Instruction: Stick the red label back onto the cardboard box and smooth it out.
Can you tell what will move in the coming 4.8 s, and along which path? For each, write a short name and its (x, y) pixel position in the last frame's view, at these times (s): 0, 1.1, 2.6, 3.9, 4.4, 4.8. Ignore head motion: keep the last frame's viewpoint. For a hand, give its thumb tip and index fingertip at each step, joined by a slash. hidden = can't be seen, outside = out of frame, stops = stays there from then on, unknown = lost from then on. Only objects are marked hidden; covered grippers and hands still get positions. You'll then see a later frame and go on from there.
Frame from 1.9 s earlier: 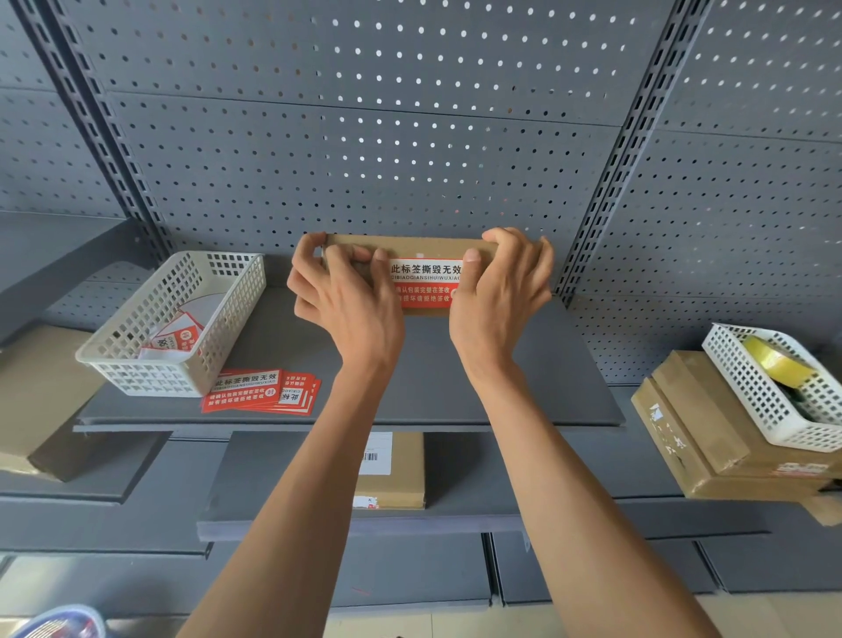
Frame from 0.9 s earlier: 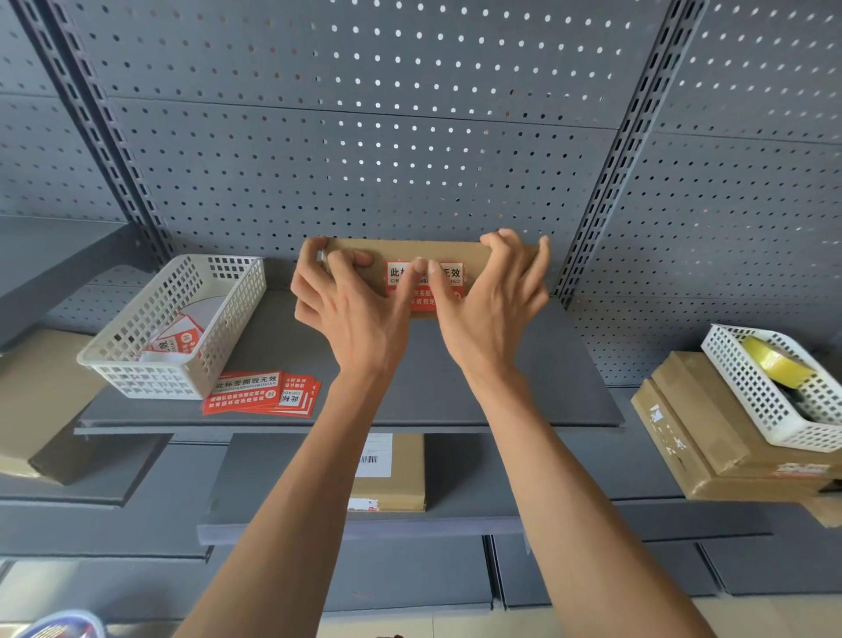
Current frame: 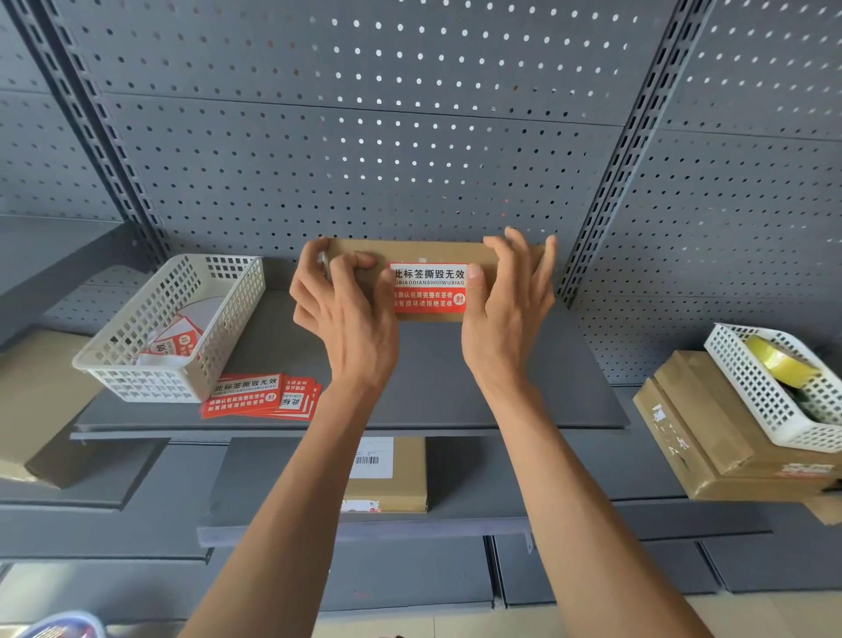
left hand: (391, 269)/(372, 269) (406, 279)/(376, 267) (416, 292)/(378, 264) (427, 306)/(379, 264) (385, 311)/(377, 267) (415, 255)/(379, 270)
right hand: (477, 263)/(488, 244) (467, 271)/(483, 245) (459, 275)/(484, 242) (436, 300)/(485, 242) (466, 300)/(486, 246) (436, 256)/(483, 248)

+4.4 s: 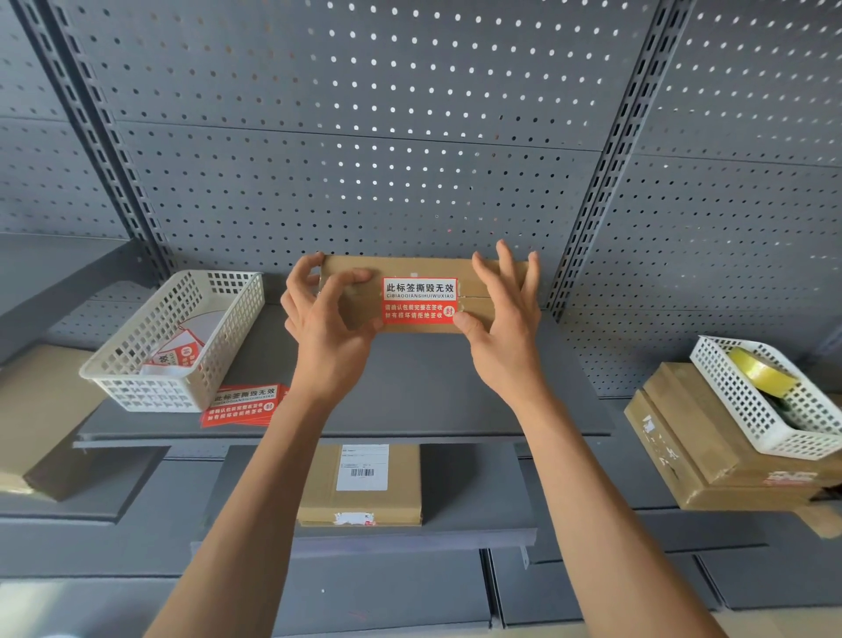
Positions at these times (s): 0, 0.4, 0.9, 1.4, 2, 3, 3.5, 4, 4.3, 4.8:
left hand: (379, 322)/(372, 281) (407, 269)/(374, 283) (388, 272)/(369, 285) (390, 291)/(369, 282) (392, 328)/(370, 282) (404, 324)/(372, 283) (410, 298)/(377, 286) (393, 291)/(371, 292) (373, 291)/(369, 292) (403, 278)/(372, 291)
right hand: (456, 312)/(474, 261) (427, 270)/(471, 263) (452, 269)/(473, 265) (457, 281)/(473, 261) (453, 326)/(468, 262) (441, 320)/(466, 260) (428, 297)/(459, 264) (439, 291)/(463, 270) (470, 298)/(462, 268) (427, 277)/(462, 270)

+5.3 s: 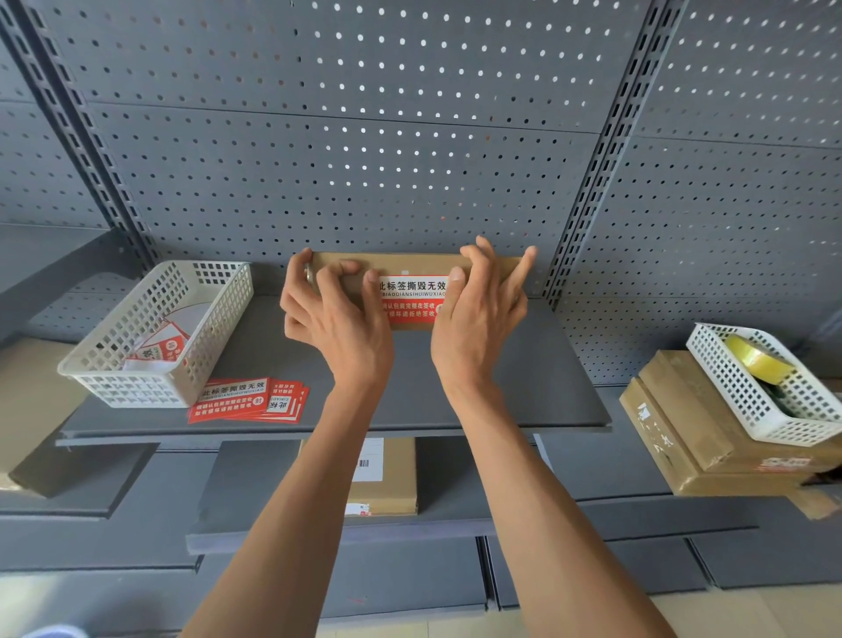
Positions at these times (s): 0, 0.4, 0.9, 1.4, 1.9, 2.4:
brown cardboard box with red and white label: (413, 289) (413, 285) (413, 287) (413, 287) (413, 298) (405, 320)
left hand: (369, 271)/(358, 273) (385, 288)/(362, 266) (386, 320)/(359, 267) (397, 314)/(359, 264) (364, 327)/(357, 278) (353, 388)/(358, 334)
right hand: (464, 270)/(464, 255) (447, 276)/(466, 250) (439, 323)/(468, 243) (430, 310)/(465, 247) (468, 327)/(465, 257) (490, 391)/(468, 307)

